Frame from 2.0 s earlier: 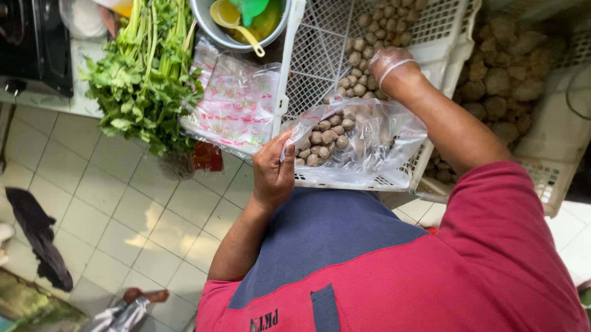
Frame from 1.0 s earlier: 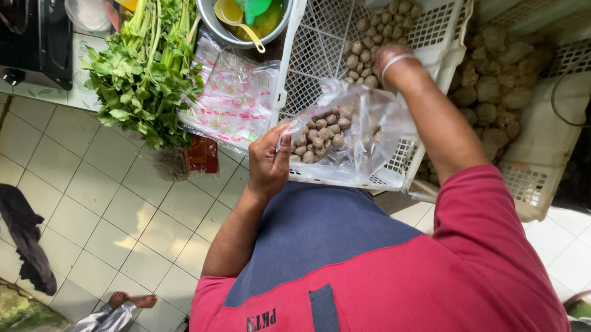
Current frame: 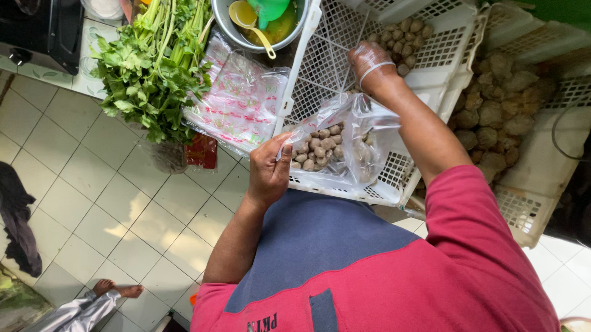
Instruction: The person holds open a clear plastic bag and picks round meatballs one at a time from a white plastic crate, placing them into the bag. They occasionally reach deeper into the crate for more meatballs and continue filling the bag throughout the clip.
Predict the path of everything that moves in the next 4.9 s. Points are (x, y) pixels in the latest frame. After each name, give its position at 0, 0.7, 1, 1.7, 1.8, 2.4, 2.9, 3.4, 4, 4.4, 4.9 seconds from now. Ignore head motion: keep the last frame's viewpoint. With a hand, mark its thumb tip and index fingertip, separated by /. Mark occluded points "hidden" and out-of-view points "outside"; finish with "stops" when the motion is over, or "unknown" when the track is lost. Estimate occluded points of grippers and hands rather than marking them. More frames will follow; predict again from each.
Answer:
clear plastic bag of meatballs: (340, 141) (318, 139) (329, 144) (329, 142) (332, 142) (330, 143) (326, 144) (338, 142) (326, 145) (328, 143) (331, 142)
right hand: (354, 65)/(352, 60) (318, 154)/(302, 140) (344, 158)/(336, 135) (380, 65)/(381, 57) (379, 68)/(379, 56) (395, 56)/(395, 51) (381, 41)/(382, 35) (376, 41)/(376, 32) (379, 59)/(379, 51) (373, 39)/(375, 35) (345, 100)/(343, 97)

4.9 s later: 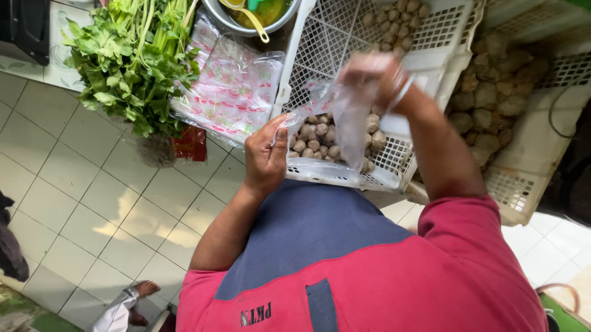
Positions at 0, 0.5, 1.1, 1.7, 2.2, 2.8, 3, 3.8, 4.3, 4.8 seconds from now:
right hand: (343, 84)/(340, 81) (384, 30)/(382, 29) (347, 82)/(342, 75) (377, 33)/(393, 2) (406, 6)/outside (368, 76)/(365, 71) (334, 146)/(319, 133) (356, 79)/(355, 71) (367, 36)/(365, 27) (381, 38)/(381, 35)

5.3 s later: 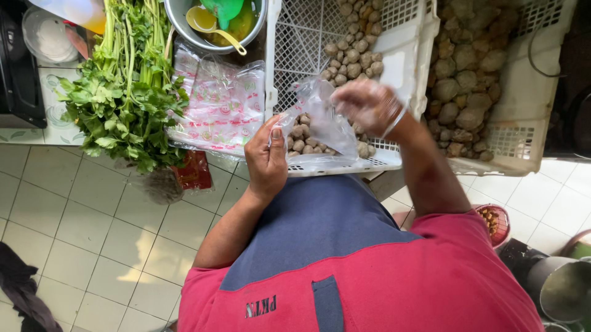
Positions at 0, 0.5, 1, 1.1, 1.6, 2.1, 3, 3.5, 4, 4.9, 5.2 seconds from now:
left hand: (278, 127)/(283, 115) (277, 129)/(279, 116) (280, 125)/(282, 112) (280, 123)/(283, 110) (285, 123)/(288, 110) (275, 132)/(281, 120) (277, 132)/(280, 120) (282, 128)/(286, 117) (282, 131)/(286, 119) (274, 145)/(279, 150) (273, 144)/(279, 139)
right hand: (340, 103)/(336, 98) (370, 60)/(370, 60) (381, 58)/(379, 53) (386, 56)/(386, 51) (345, 127)/(344, 120) (376, 73)/(370, 72) (339, 63)/(332, 53) (361, 59)/(355, 50) (338, 129)/(330, 123) (336, 76)/(338, 64) (337, 72)/(332, 62)

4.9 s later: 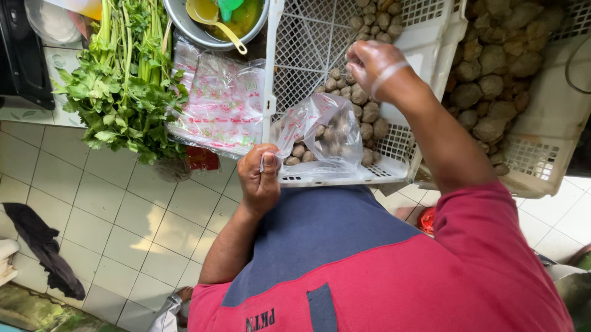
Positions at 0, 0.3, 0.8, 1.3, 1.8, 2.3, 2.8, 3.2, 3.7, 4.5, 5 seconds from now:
left hand: (271, 152)/(278, 155) (270, 152)/(278, 145) (273, 145)/(279, 136) (269, 150)/(276, 148) (254, 164)/(265, 167) (263, 151)/(275, 147) (256, 152)/(267, 149) (240, 162)/(253, 163) (256, 149)/(267, 138) (267, 146)/(278, 136) (272, 142)/(282, 130)
right hand: (346, 74)/(350, 60) (351, 65)/(346, 53) (349, 45)/(348, 40) (330, 99)/(320, 100) (344, 70)/(334, 63) (347, 52)/(343, 46) (323, 109)/(321, 106) (348, 84)/(338, 76) (351, 54)/(352, 51) (385, 83)/(384, 84) (327, 169)/(318, 154)

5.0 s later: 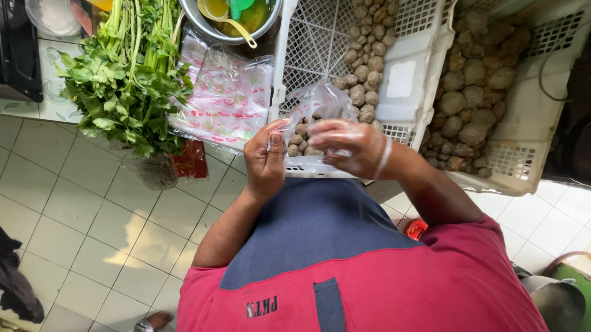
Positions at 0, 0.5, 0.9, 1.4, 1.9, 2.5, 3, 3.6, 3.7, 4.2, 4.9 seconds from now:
right hand: (330, 160)/(322, 146) (351, 40)/(356, 28) (345, 18)/(349, 12) (341, 62)/(338, 53) (347, 27)/(352, 16) (341, 66)/(339, 59) (356, 17)/(355, 15) (335, 101)/(321, 92) (358, 45)/(348, 36) (357, 22)/(358, 18) (386, 43)/(388, 37)

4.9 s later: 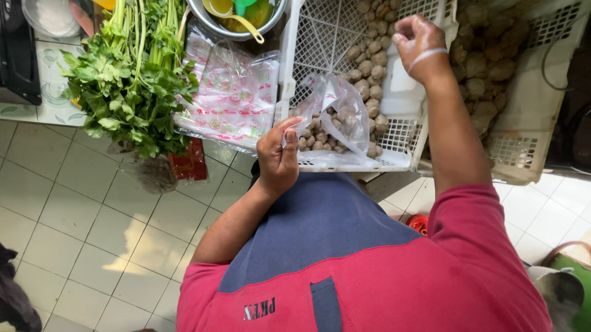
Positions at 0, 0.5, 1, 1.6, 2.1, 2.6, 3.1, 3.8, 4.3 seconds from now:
left hand: (293, 129)/(299, 118) (285, 135)/(290, 126) (280, 137)/(288, 129) (288, 132)/(292, 122) (289, 131)/(294, 123) (296, 125)/(301, 116) (297, 125)/(303, 113) (286, 133)/(292, 125) (284, 136)/(289, 126)
right hand: (389, 37)/(391, 31) (343, 23)/outside unknown

